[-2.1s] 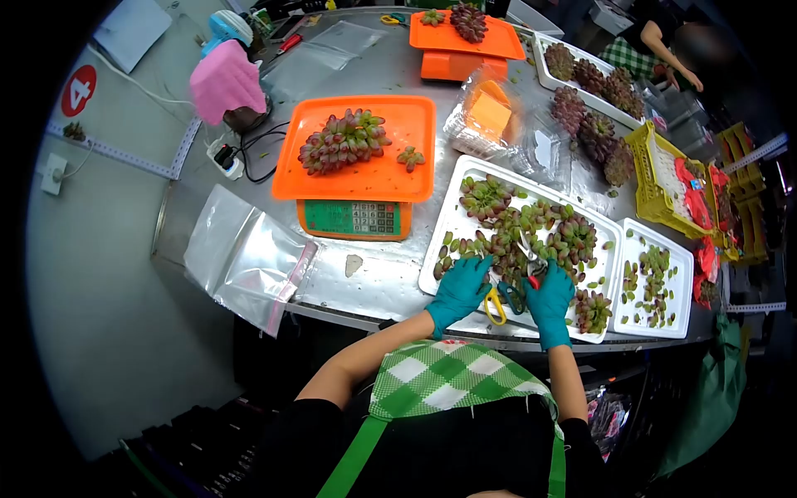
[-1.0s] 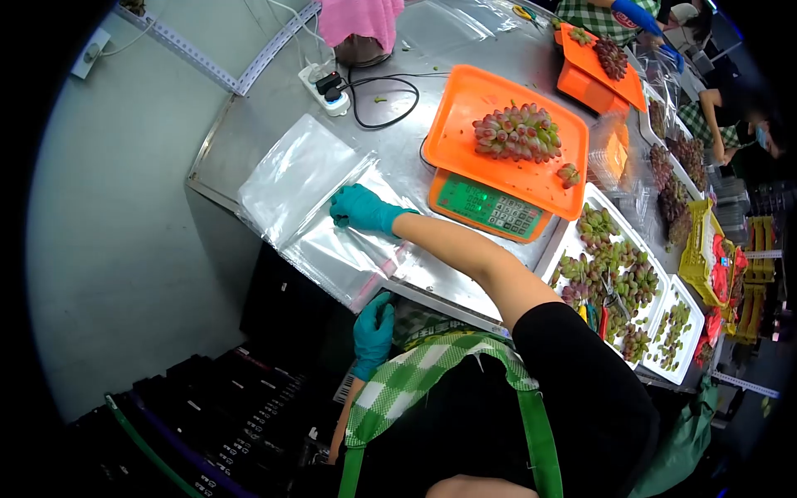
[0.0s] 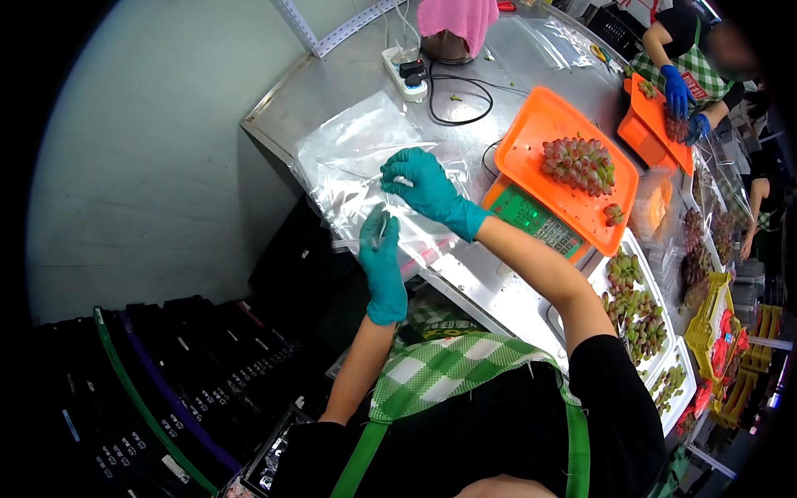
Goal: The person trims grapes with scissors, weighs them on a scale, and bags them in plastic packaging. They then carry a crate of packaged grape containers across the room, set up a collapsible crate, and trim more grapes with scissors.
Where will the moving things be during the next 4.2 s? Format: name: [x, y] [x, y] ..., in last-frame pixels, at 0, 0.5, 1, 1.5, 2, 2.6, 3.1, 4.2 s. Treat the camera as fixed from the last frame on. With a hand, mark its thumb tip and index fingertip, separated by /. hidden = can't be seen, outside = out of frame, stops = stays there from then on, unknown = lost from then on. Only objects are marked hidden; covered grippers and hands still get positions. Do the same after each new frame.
clear plastic bag: [367, 187] [393, 181] [571, 127] [607, 159] [600, 132] [501, 108] [480, 101] [488, 98]
left hand: [386, 221]/[383, 212] [412, 193]/[408, 203] [559, 192]/[578, 149] [561, 240]/[581, 206] [576, 200]/[553, 147] [497, 150]/[490, 130] [486, 140]/[474, 119] [498, 133]/[485, 111]
right hand: [388, 186]/[389, 177] [430, 203]/[432, 179] [572, 230]/[589, 207] [620, 160]/[656, 139] [591, 208]/[629, 167] [626, 182]/[636, 173] [614, 163]/[620, 160] [614, 168]/[617, 172]

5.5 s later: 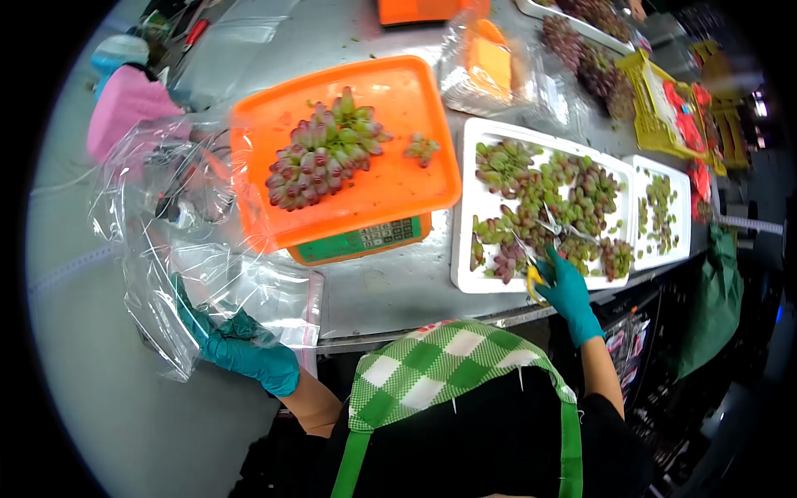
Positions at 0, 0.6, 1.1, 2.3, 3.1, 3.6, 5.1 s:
large bunch of red-green grapes: [326, 152] [326, 152] [326, 152] [326, 152] [326, 152] [323, 155] [607, 244]
clear plastic bag: [181, 237] [178, 253] [178, 268] [183, 276] [128, 168] [208, 92] [612, 222]
yellow-handled scissors: [532, 270] [566, 273] [432, 111] [510, 158] [534, 267] stops
left hand: [198, 317]/[184, 292] [197, 328]/[189, 307] [205, 342]/[188, 331] [197, 349]/[186, 327] [160, 174]/[177, 131] [257, 133]/[300, 112] [626, 277]/[612, 223]
right hand: [537, 287]/[548, 250] [562, 285]/[562, 260] [455, 117]/[398, 76] [507, 173]/[510, 125] [352, 221]/[375, 181] [343, 158]/[350, 143] [630, 221]/[598, 201]

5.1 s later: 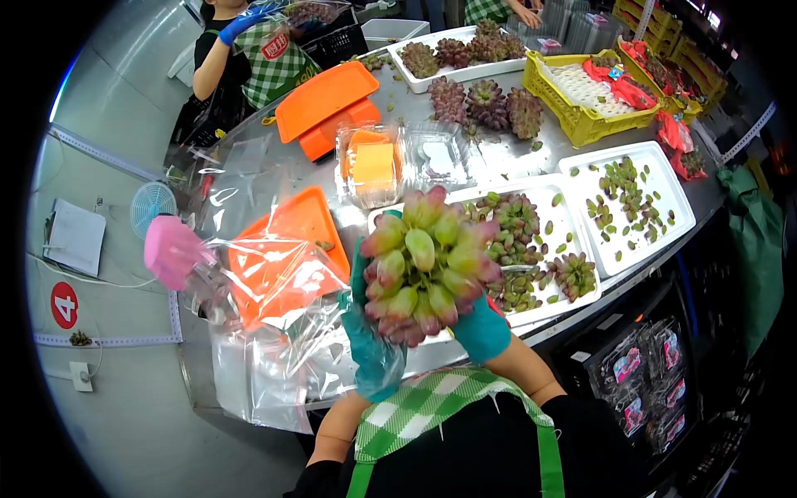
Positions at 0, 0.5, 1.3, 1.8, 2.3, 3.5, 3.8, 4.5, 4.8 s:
large bunch of red-green grapes: [423, 266] [434, 213] [489, 221] [472, 224] [464, 259] [490, 269] [482, 270] [495, 268] [502, 242]
clear plastic bag: [274, 255] [293, 238] [324, 210] [360, 185] [345, 244] [491, 143] [529, 168] [527, 190] [540, 200]
right hand: [450, 235]/[413, 235] [464, 201]/[426, 196] [509, 197]/[481, 194] [529, 209]/[497, 192] [520, 249]/[474, 225] [545, 272]/[502, 247] [517, 270]/[490, 244] [513, 272]/[509, 244] [543, 259]/[521, 243]

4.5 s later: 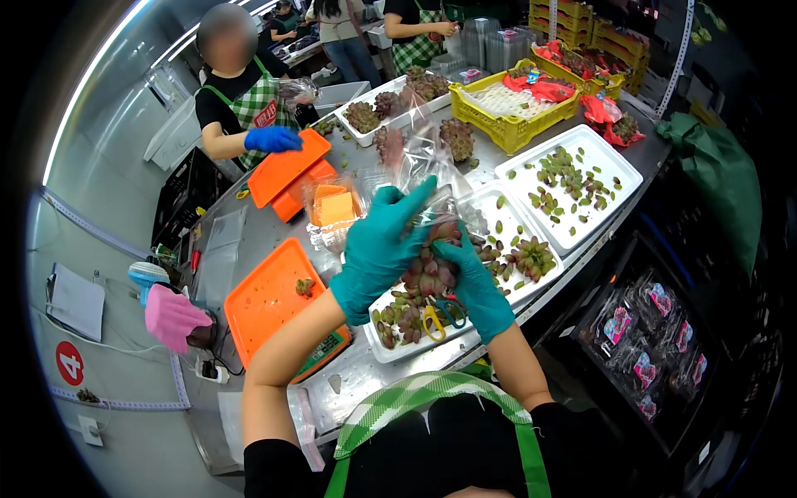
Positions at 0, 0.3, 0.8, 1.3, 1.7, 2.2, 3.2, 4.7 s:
large bunch of red-green grapes: [433, 247] [438, 229] [427, 220] [412, 200] [418, 205] [383, 236] [409, 215] [346, 267]
clear plastic bag: [421, 168] [437, 175] [417, 191] [409, 191] [418, 207] [376, 231] [416, 221] [373, 267]
left hand: [422, 233]/[432, 184] [424, 264]/[459, 229] [431, 283]/[467, 255] [448, 297]/[467, 262] [406, 303]/[395, 267] [415, 265]/[419, 246] [407, 325]/[371, 271] [312, 266]/[347, 240]
right hand: [442, 239]/[438, 224] [470, 228]/[452, 225] [452, 201]/[427, 198] [430, 191]/[407, 186] [441, 197]/[416, 190] [421, 226]/[395, 232] [420, 199]/[397, 200] [355, 273]/[345, 215]

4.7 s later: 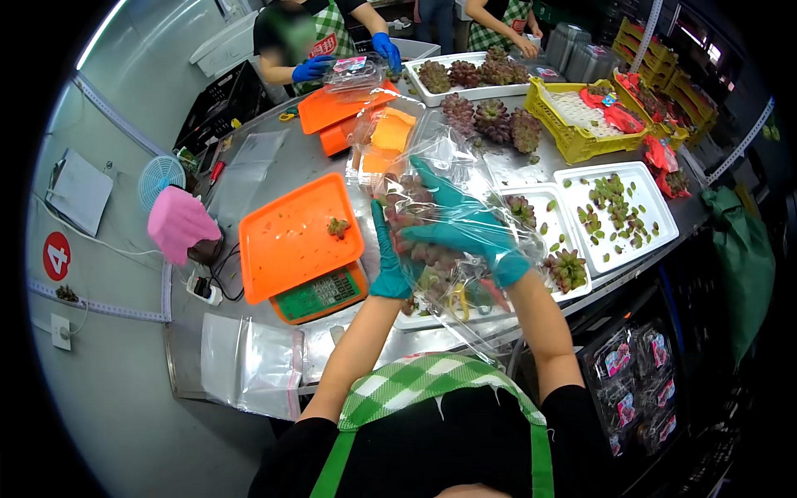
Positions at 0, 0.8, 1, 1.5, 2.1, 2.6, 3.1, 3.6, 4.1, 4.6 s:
large bunch of red-green grapes: [413, 222] [255, 256] [221, 296] [210, 311] [276, 262] [286, 260] [298, 244] [347, 258] [344, 229] [389, 224]
small grape cluster: [337, 228] [337, 228] [337, 228] [321, 211] [285, 245] [303, 226] [321, 208] hidden hidden hidden
clear plastic bag: [442, 230] [294, 249] [264, 276] [252, 304] [302, 260] [303, 252] [364, 238] [346, 263] [366, 249] [397, 223]
left hand: [370, 209]/[421, 194] [236, 271]/[242, 245] [205, 307]/[204, 287] [203, 322]/[203, 299] [257, 273]/[270, 245] [289, 251]/[303, 221] [303, 253]/[315, 221] [340, 244]/[345, 212] [313, 240]/[340, 197] [366, 225]/[367, 187]
right hand: [425, 232]/[433, 168] [366, 173]/[360, 151] [332, 204]/[325, 188] [323, 224]/[316, 212] [299, 250]/[271, 219] [312, 268]/[285, 240] [390, 305]/[405, 225] [314, 273]/[298, 236] [432, 275]/[423, 230] [423, 154]/[403, 136]

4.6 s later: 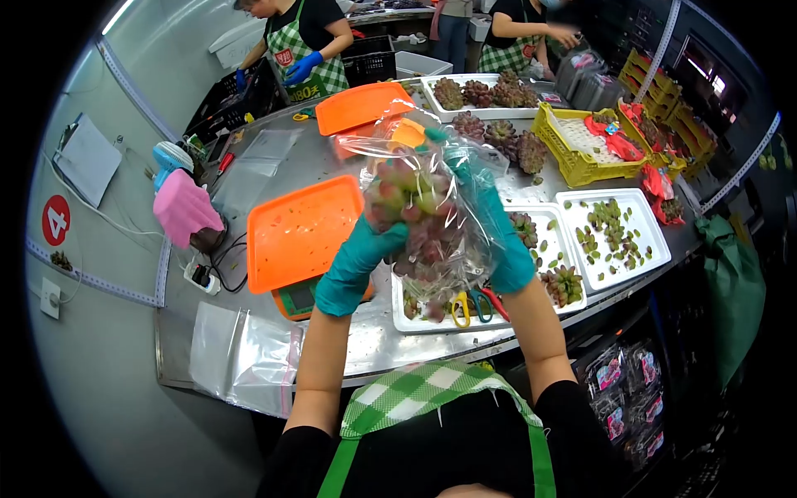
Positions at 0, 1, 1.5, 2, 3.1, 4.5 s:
large bunch of red-green grapes: [418, 218] [309, 340] [264, 363] [223, 272] [296, 235] [293, 232]
clear plastic bag: [426, 218] [315, 339] [269, 360] [226, 271] [299, 235] [294, 232]
clear clamshell box with orange pad and label: [421, 139] [421, 139] [406, 147] [294, 230] [305, 222] [300, 227]
left hand: [402, 215]/[399, 183] [309, 345]/[307, 327] [241, 361]/[246, 339] [198, 283]/[218, 256] [305, 210]/[315, 204] [270, 257]/[263, 227]
right hand: [457, 157]/[436, 141] [304, 261]/[304, 254] [380, 157]/[376, 153] [343, 220]/[337, 233] [308, 253]/[320, 247] [346, 203]/[349, 201]

